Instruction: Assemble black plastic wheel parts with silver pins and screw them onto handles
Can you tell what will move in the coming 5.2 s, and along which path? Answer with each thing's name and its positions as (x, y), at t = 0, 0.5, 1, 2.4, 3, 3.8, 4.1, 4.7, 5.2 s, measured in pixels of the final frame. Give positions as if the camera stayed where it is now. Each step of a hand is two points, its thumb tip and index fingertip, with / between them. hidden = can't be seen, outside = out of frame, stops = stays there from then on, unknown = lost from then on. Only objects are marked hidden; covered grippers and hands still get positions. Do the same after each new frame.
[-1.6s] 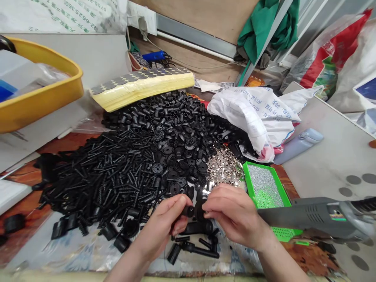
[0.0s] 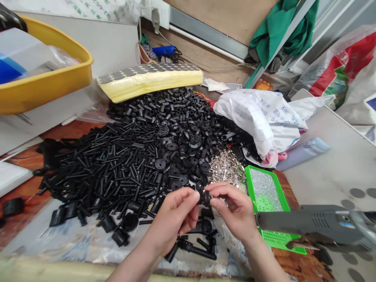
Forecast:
small black plastic wheel assembly: (203, 197) (205, 196) (204, 196) (200, 191) (194, 192) stops
left hand: (204, 191)/(197, 209) (206, 194)/(200, 205) (205, 194)/(199, 203) (197, 189)/(196, 188) (200, 194)/(199, 182) (201, 199)/(197, 187) (201, 199)/(197, 187) (201, 200)/(198, 188) (199, 197)/(197, 187)
right hand: (211, 199)/(210, 199) (212, 199)/(209, 200) (202, 203)/(204, 192) (208, 194)/(203, 188) (204, 191)/(199, 195) (203, 195)/(197, 200) (202, 194)/(201, 203) (203, 193)/(202, 201) (199, 195)/(199, 187)

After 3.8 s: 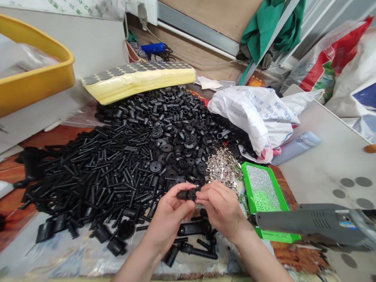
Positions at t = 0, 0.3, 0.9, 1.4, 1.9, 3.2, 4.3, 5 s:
left hand: (199, 200)/(194, 187) (199, 201)/(195, 188) (199, 201)/(196, 189) (197, 198)/(195, 188) (189, 192)/(188, 190) (192, 199)/(186, 198) stops
right hand: (201, 196)/(195, 202) (200, 195)/(199, 204) (201, 194)/(200, 202) (197, 196)/(197, 188) (199, 200)/(191, 184) (201, 201)/(189, 193) (193, 207)/(192, 189) (196, 207)/(193, 184)

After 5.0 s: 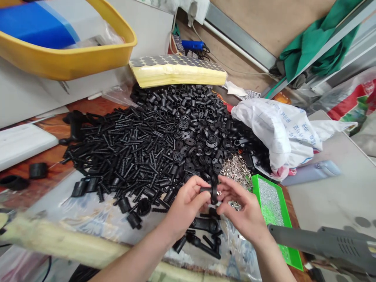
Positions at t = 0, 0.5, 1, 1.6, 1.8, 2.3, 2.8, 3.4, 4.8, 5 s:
right hand: (215, 203)/(216, 181) (212, 202)/(210, 189) (217, 202)/(212, 185) (215, 199)/(210, 188) (219, 202)/(213, 187) (214, 200)/(211, 189) (218, 201)/(214, 187) (214, 198)/(212, 184) (211, 201)/(211, 189) (219, 198)/(217, 187)

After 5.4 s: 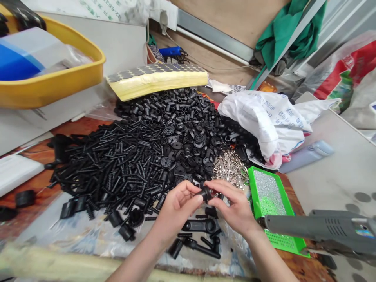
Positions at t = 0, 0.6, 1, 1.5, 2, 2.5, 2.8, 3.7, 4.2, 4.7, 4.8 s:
left hand: (206, 196)/(200, 196) (204, 195)/(199, 197) (206, 196)/(198, 197) (207, 199)/(197, 199) (206, 196)/(201, 197) (208, 202)/(204, 185) (204, 200)/(203, 188) (203, 204)/(207, 191) stops
right hand: (209, 198)/(204, 185) (207, 197)/(202, 189) (206, 197)/(198, 188) (203, 200)/(197, 191) (208, 198)/(204, 183) (209, 193)/(204, 197) (207, 194)/(206, 201) (208, 197)/(207, 202) (207, 195)/(205, 202) (209, 195)/(206, 201) (209, 194)/(206, 197)

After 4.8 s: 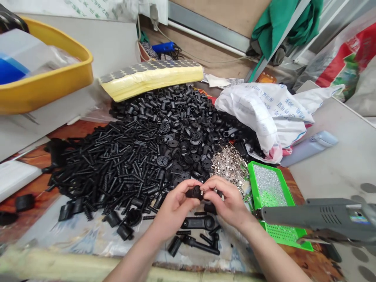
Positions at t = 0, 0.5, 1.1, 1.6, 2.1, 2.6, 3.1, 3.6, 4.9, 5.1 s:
left hand: (199, 200)/(203, 187) (200, 203)/(203, 189) (199, 197)/(201, 185) (200, 198)/(203, 188) (199, 199)/(204, 188) (196, 195)/(200, 184) (203, 197)/(204, 186) (202, 195)/(202, 179) (200, 194)/(197, 193) (201, 192)/(198, 191)
right hand: (205, 191)/(202, 195) (204, 195)/(201, 200) (204, 189)/(203, 196) (204, 192)/(204, 201) (206, 191)/(204, 197) (207, 190)/(201, 187) (208, 192)/(203, 195) (213, 189)/(208, 194) (202, 195)/(199, 184) (202, 196)/(201, 179)

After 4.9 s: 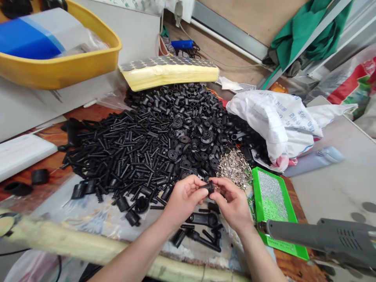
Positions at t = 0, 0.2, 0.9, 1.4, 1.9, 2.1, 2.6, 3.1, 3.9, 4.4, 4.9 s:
small black plastic wheel assembly: (209, 188) (211, 187) (207, 189) (204, 190) (211, 188) (214, 188) (215, 191) (223, 185) (270, 167) (274, 171) (293, 176)
left hand: (211, 190)/(206, 190) (211, 189)/(207, 188) (214, 199)/(214, 180) (209, 197)/(214, 185) (216, 201)/(214, 177) (215, 196)/(212, 185) (215, 195)/(207, 193) (228, 191)/(217, 188) (224, 164)/(223, 166) (217, 180)/(219, 183) (240, 155)/(242, 160)
right hand: (211, 192)/(209, 181) (211, 193)/(212, 176) (217, 187)/(213, 190) (215, 188)/(211, 193) (220, 186)/(218, 189) (223, 185)/(220, 187) (216, 194)/(215, 182) (226, 187)/(225, 176) (274, 170)/(276, 162) (276, 173)/(279, 165) (295, 182)/(298, 174)

